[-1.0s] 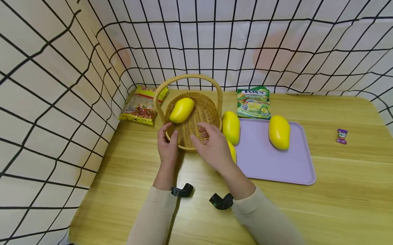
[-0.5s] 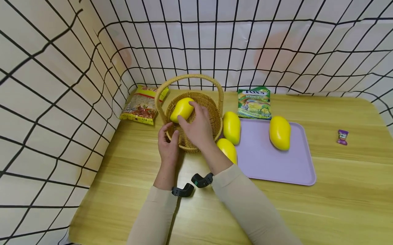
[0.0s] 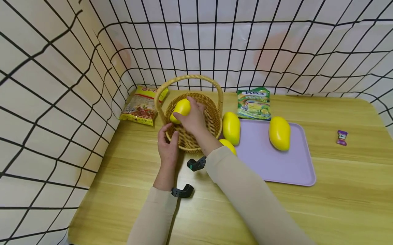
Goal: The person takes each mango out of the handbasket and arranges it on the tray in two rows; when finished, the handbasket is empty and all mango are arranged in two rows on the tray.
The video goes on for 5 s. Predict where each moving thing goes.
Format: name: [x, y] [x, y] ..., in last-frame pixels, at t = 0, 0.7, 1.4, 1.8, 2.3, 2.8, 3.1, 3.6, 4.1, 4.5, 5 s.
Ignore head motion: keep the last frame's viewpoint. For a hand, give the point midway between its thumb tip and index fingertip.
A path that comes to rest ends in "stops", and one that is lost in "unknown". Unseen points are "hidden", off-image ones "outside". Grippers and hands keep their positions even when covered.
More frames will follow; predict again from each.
yellow mango: [181, 111] [180, 111] [180, 111] [180, 111] [181, 111] [180, 111] [181, 109] [181, 106] [182, 110] [186, 119] [202, 127]
right hand: [184, 105] [183, 104] [183, 104] [183, 104] [183, 104] [183, 104] [184, 102] [185, 99] [183, 101] [184, 111] [199, 123]

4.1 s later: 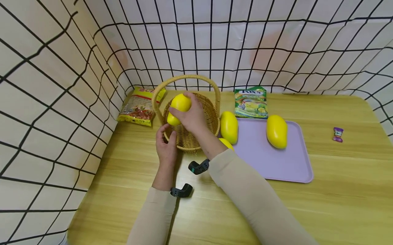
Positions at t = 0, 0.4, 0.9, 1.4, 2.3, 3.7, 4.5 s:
yellow mango: [179, 110] [183, 119] [200, 127] [224, 130] [261, 135] [275, 161] [272, 160]
right hand: [180, 101] [181, 111] [196, 122] [223, 123] [262, 126] [275, 149] [275, 149]

